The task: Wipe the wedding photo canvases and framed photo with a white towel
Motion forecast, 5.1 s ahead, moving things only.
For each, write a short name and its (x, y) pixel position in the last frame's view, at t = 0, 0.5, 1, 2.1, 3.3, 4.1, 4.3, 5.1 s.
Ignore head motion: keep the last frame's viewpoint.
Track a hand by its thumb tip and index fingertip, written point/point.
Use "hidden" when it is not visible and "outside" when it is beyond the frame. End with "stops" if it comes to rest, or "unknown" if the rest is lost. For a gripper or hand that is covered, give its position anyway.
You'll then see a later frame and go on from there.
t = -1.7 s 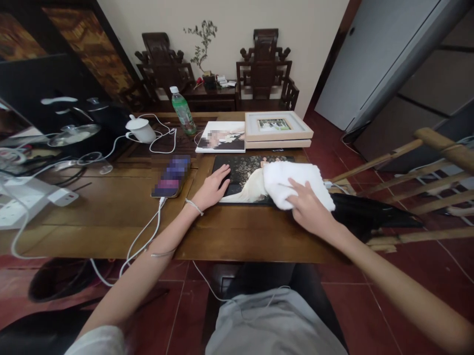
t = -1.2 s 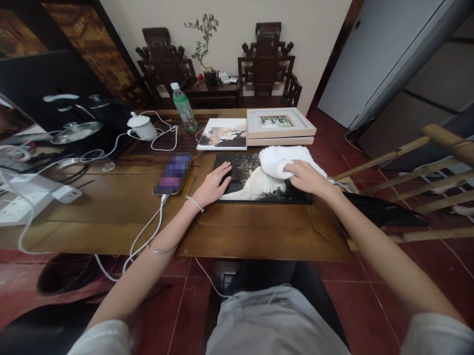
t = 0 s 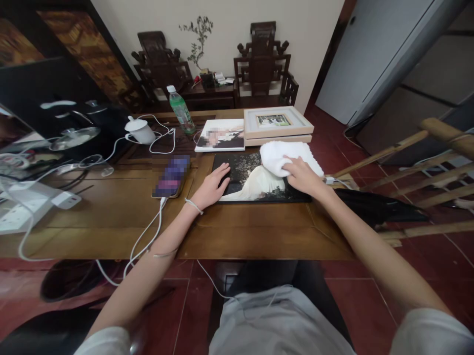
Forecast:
white towel: (289, 158) (300, 194) (288, 157) (293, 170) (274, 199) (265, 168) (268, 197) (263, 173)
right hand: (293, 175)/(278, 172) (310, 218)/(289, 218) (294, 173)/(279, 172) (295, 192)/(278, 186) (276, 224)/(258, 224) (262, 185)/(249, 183) (271, 218)/(250, 217) (262, 193)/(246, 192)

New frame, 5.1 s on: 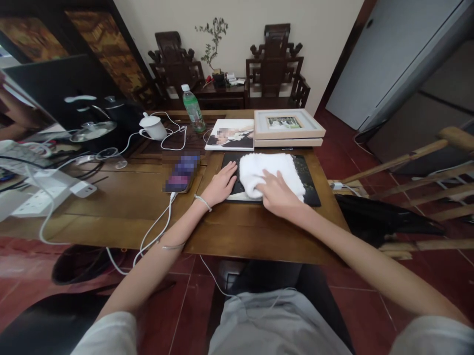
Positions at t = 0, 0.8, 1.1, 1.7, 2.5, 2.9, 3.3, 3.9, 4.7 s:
white towel: (271, 175) (258, 168) (259, 193) (252, 151) (308, 179) (305, 183) (295, 152) (302, 196) (292, 193)
left hand: (236, 177)/(240, 166) (231, 166)/(235, 154) (232, 166)/(233, 155) (236, 176)/(240, 167) stops
right hand: (269, 194)/(253, 192) (251, 184)/(237, 182) (267, 216)/(249, 221) (252, 161)/(240, 157) (313, 203)/(297, 201) (312, 204)/(296, 203) (299, 166)/(285, 166) (310, 221)/(291, 222) (297, 219)/(279, 219)

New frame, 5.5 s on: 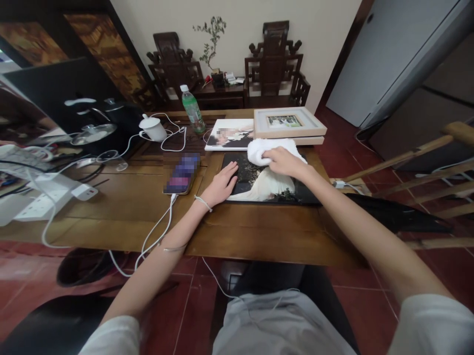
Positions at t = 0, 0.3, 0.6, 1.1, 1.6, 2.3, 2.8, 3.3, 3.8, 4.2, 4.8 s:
white towel: (274, 151) (282, 188) (276, 179) (267, 154) (272, 187) (271, 185) (263, 159) (255, 191) (263, 158) (251, 151) (304, 184)
left hand: (237, 177)/(240, 167) (237, 177)/(241, 167) (237, 177)/(241, 167) (237, 177)/(242, 167) (237, 177)/(242, 166) (235, 176)/(239, 165) (235, 176)/(239, 165) (226, 161)/(231, 153) (238, 177)/(239, 165) stops
right hand: (275, 163)/(261, 163) (286, 211)/(265, 207) (274, 198)/(258, 195) (264, 165)/(252, 166) (272, 206)/(256, 204) (268, 209)/(253, 207) (258, 177)/(243, 172) (257, 214)/(242, 216) (258, 171)/(246, 168) (246, 159)/(235, 156) (309, 209)/(291, 208)

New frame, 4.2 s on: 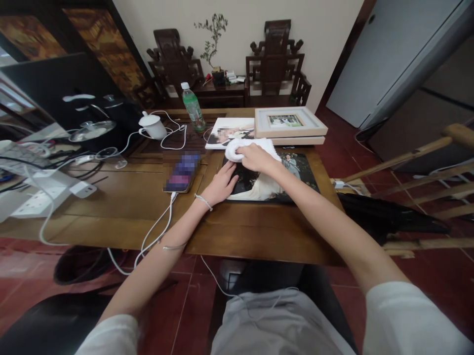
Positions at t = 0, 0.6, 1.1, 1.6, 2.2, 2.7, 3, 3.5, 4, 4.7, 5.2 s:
white towel: (252, 150) (304, 183) (295, 157) (305, 187) (299, 152) (311, 201) (302, 174) (302, 162) (304, 192) (296, 183) (286, 170)
right hand: (246, 158)/(235, 156) (309, 209)/(291, 208) (297, 174)/(283, 172) (310, 211)/(293, 211) (302, 167)/(288, 166) (318, 225)/(302, 230) (306, 194)/(290, 192) (307, 180)/(292, 178) (315, 218)/(297, 219) (301, 207)/(284, 206) (288, 189)/(273, 188)

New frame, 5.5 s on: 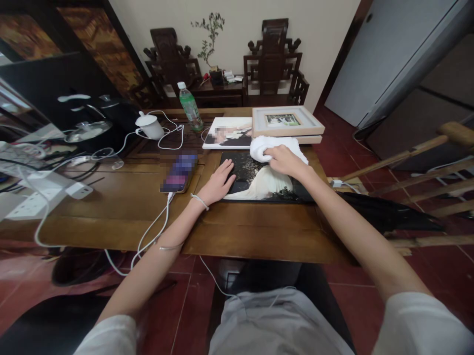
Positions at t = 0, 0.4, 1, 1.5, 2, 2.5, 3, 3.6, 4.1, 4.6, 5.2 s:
white towel: (277, 150) (285, 199) (272, 152) (278, 202) (263, 157) (274, 194) (267, 161) (276, 191) (255, 150) (282, 150) (305, 199)
right hand: (275, 160)/(264, 161) (286, 225)/(268, 224) (270, 165)/(259, 166) (279, 230)/(261, 228) (258, 171)/(247, 167) (275, 219)/(259, 219) (260, 178)/(248, 174) (288, 214)/(271, 217) (250, 159)/(238, 156) (282, 162)/(271, 160) (312, 226)/(297, 228)

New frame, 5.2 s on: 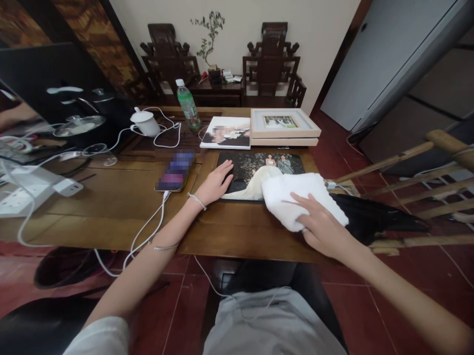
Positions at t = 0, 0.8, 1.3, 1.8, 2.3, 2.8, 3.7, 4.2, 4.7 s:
white towel: (301, 199) (298, 168) (293, 185) (282, 154) (282, 194) (270, 152) (261, 152) (269, 196) (266, 155)
right hand: (308, 226)/(293, 228) (304, 186)/(293, 187) (301, 205)/(288, 207) (285, 166)/(275, 170) (285, 217)/(267, 214) (268, 164)/(257, 165) (258, 163)/(248, 162) (268, 217)/(251, 215) (263, 168)/(252, 166)

